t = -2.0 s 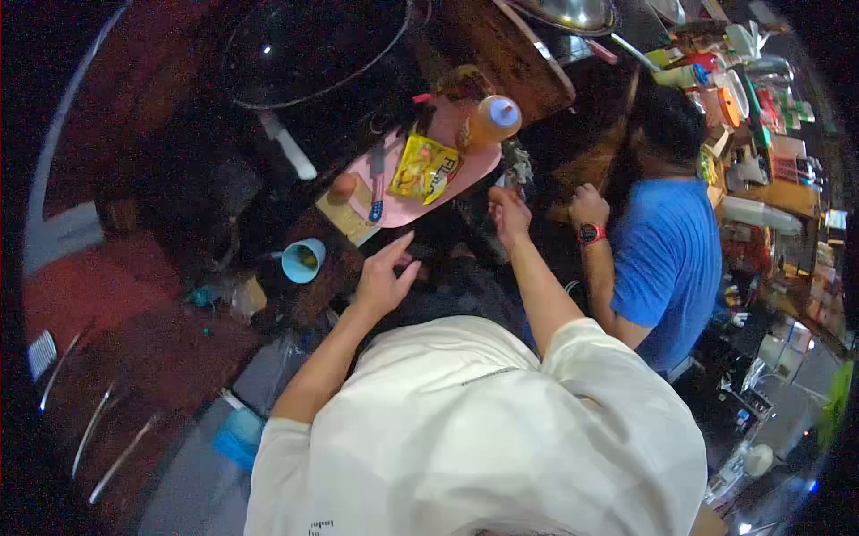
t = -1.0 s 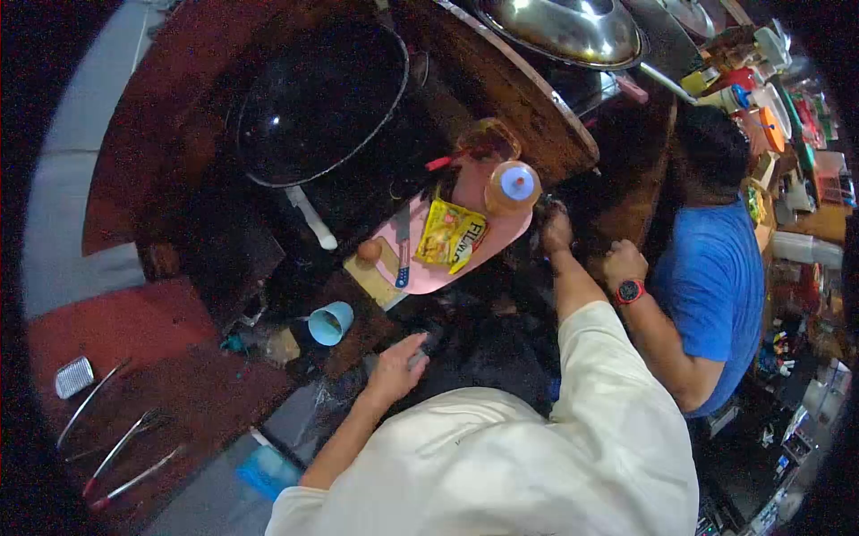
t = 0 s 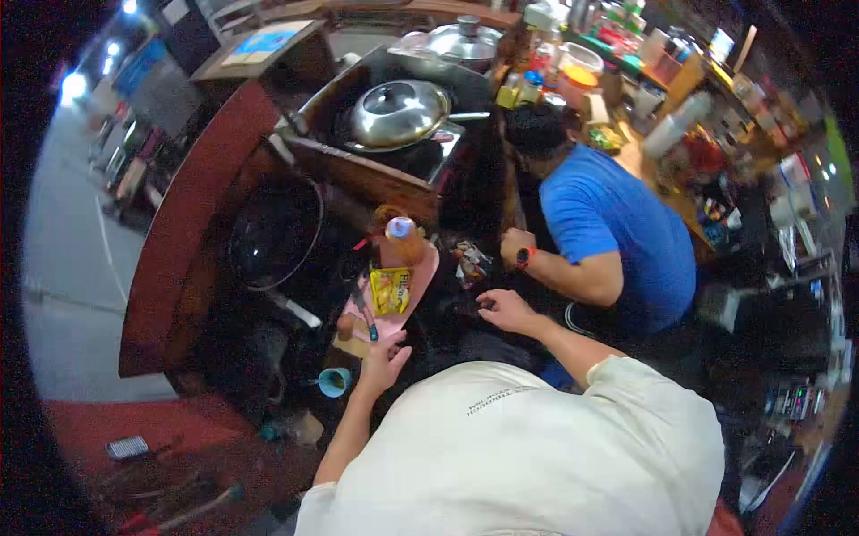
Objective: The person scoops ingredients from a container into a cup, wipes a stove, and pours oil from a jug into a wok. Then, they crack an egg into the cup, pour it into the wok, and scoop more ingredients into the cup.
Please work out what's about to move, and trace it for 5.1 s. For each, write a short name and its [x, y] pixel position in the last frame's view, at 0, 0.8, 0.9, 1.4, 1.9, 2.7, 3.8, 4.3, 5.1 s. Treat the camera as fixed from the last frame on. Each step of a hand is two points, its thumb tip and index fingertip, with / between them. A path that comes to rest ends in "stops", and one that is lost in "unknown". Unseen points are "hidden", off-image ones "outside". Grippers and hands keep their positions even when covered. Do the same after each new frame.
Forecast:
jar with blue lid: hidden hidden hidden hidden [798, 99] [789, 99] [777, 167] [764, 251] [704, 197]
left hand: [409, 351]/[403, 334] [454, 307]/[450, 298] [467, 299]/[465, 291] [488, 270]/[488, 264] [537, 205]/[534, 206] [604, 159]/[597, 161] [784, 101]/[784, 83] [786, 109]/[785, 108] [776, 119]/[778, 89]
right hand: [482, 314]/[481, 300] [558, 270]/[555, 256] [563, 300]/[557, 283] [679, 233]/[683, 225] [759, 150]/[766, 151] [777, 89]/[786, 98] [748, 179]/[758, 184] [737, 257]/[744, 271] [685, 210]/[689, 204]

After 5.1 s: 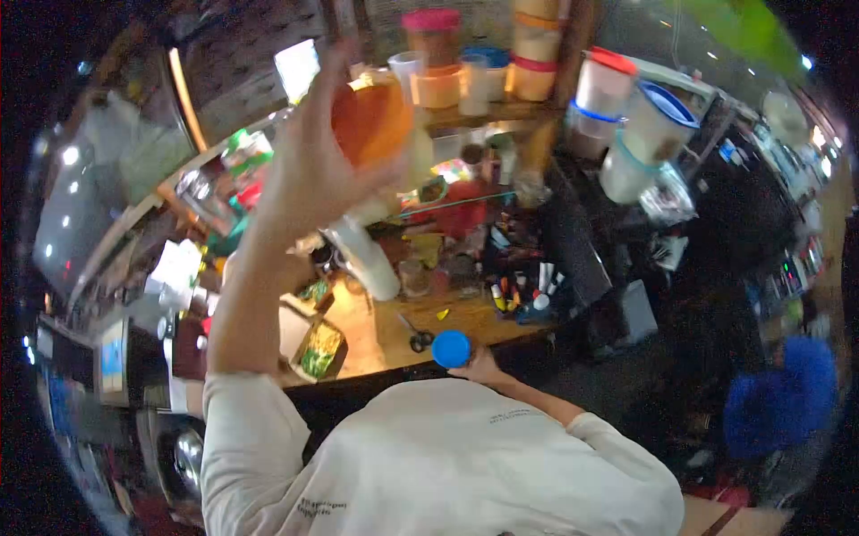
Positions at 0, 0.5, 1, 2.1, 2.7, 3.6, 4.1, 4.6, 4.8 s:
jar with blue lid: [451, 351] [456, 321] stops
clear jar of yellowish powder: [383, 141] [301, 421] [267, 521] outside outside outside outside outside outside
orange jar lid: [368, 125] [290, 419] [253, 534] outside hidden hidden hidden hidden hidden
left hand: [405, 159]/[347, 55] [311, 421]/[260, 397] outside/[239, 522] outside outside outside outside outside outside
right hand: [447, 372]/[457, 342] [449, 351]/[459, 334] outside/[255, 515] outside outside outside outside outside outside

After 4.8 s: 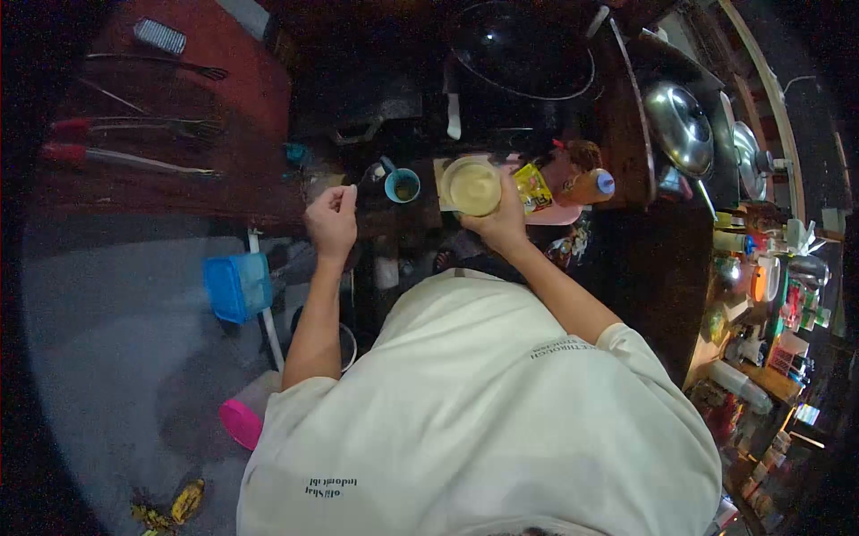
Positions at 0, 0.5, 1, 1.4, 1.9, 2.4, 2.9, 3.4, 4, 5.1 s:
clear jar of yellowish powder: [472, 188] [470, 195] [486, 192] [551, 196] [663, 270] [700, 368] [699, 386] [713, 379] hidden hidden
orange jar lid: hidden hidden hidden hidden [677, 272] [703, 369] [699, 385] [715, 378] hidden hidden
small dark scoop spoon: [370, 178] [373, 181] [476, 187] [540, 187] hidden hidden hidden hidden hidden hidden
left hand: [351, 186]/[350, 191] [364, 188]/[360, 186] [477, 186]/[467, 177] [508, 168]/[552, 176] [670, 291]/[703, 269] [695, 382]/[710, 377] [709, 406]/[729, 401] [630, 311]/[645, 285] [432, 343]/[414, 340] outside
right hand: [463, 212]/[481, 174] [461, 221]/[479, 180] [468, 221]/[497, 172] [512, 216]/[551, 173] [615, 262]/[659, 242] [683, 368]/[705, 351] [709, 390]/[711, 377] [719, 345]/[727, 352] [692, 259]/[703, 249] [544, 358]/[520, 318]

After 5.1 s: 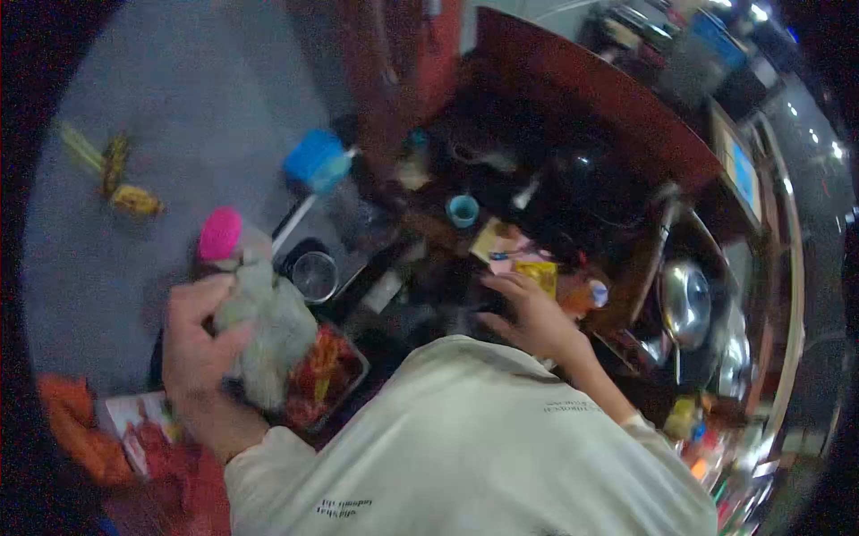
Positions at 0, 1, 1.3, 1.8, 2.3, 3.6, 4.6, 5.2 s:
grey cloth: [266, 328] [661, 388] [666, 356] [659, 360] [705, 378] [500, 163] [546, 217] [604, 231]
pan with domed steel lid: [685, 303] [685, 308] [666, 296] [665, 301] [702, 306] [494, 111] [488, 114] [483, 109]
black wok: [600, 174] [600, 174] [600, 174] [600, 174] [600, 174] [600, 174] [597, 182] [642, 166]
left hand: [242, 318]/[226, 288] [710, 304]/[712, 289] [707, 299]/[710, 284] [709, 300]/[710, 290] [743, 294]/[744, 281] [495, 68]/[495, 69] [493, 83]/[496, 74] [531, 115]/[530, 106]
right hand: [488, 321]/[491, 277] [690, 383]/[683, 377] [684, 343]/[682, 339] [679, 351]/[677, 347] [730, 368]/[727, 360] [520, 144]/[515, 141] [587, 213]/[577, 212] [656, 218]/[651, 211]

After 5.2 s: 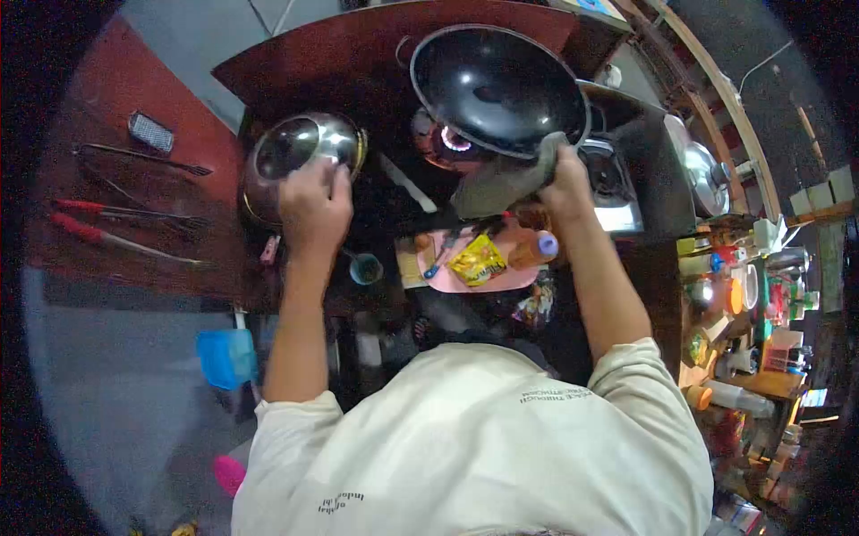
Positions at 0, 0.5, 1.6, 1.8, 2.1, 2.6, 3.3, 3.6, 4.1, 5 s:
grey cloth: [507, 184] [641, 208] [625, 234] [652, 252] [654, 276] [528, 379] [313, 496] [314, 492] hidden hidden
black wok: [498, 92] [643, 114] [617, 164] stops
left hand: [342, 171]/[333, 160] [475, 218]/[460, 225] [586, 307]/[576, 307] [674, 282]/[670, 264] [668, 284]/[671, 268] [496, 411]/[488, 385] [269, 511]/[282, 511] [278, 494]/[284, 498] [349, 273]/[334, 272] [351, 279]/[349, 276]
right hand: [552, 139]/[542, 135] [703, 170]/[693, 170] [657, 222]/[649, 219] [676, 244]/[664, 242] [678, 258]/[662, 259] [609, 249]/[608, 247] [601, 251]/[603, 254] [584, 328]/[587, 327] [392, 297]/[401, 259] [365, 289]/[360, 256]

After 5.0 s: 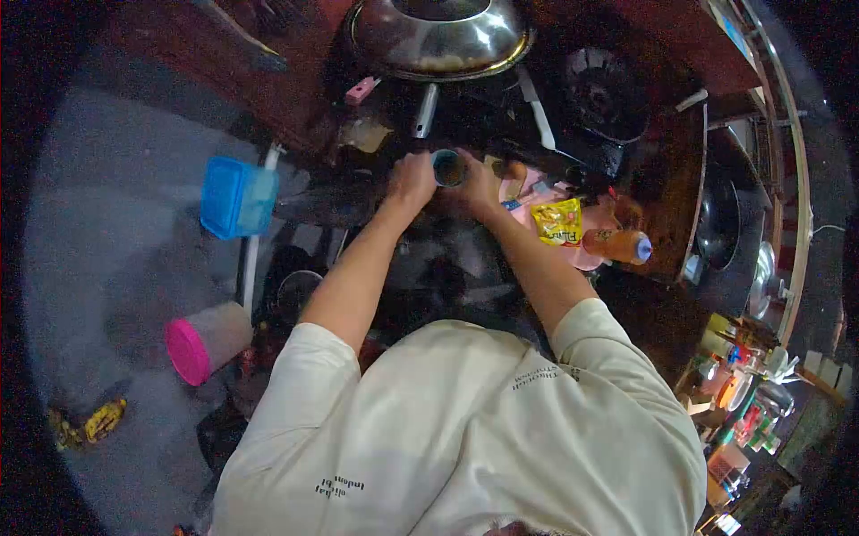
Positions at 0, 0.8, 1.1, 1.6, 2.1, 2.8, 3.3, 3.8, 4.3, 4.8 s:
light blue plastic cup: [448, 167] [460, 165] [463, 166] [466, 166] [468, 166] [475, 168] [474, 169] [476, 170] [469, 170] [465, 172]
left hand: [429, 171]/[426, 166] [437, 163]/[435, 161] [444, 168]/[440, 169] [451, 174]/[448, 175] [454, 166]/[452, 168] [455, 169]/[456, 168] [457, 172]/[456, 175] [457, 177]/[457, 176] [455, 163]/[456, 160] [454, 168]/[452, 165]
right hand: [442, 189]/[454, 150] [456, 177]/[466, 143] [462, 184]/[470, 146] [463, 182]/[472, 146] [468, 182]/[477, 149] [471, 185]/[479, 149] [478, 183]/[482, 147] [477, 189]/[485, 150] [475, 178]/[477, 156] [469, 185]/[474, 155]

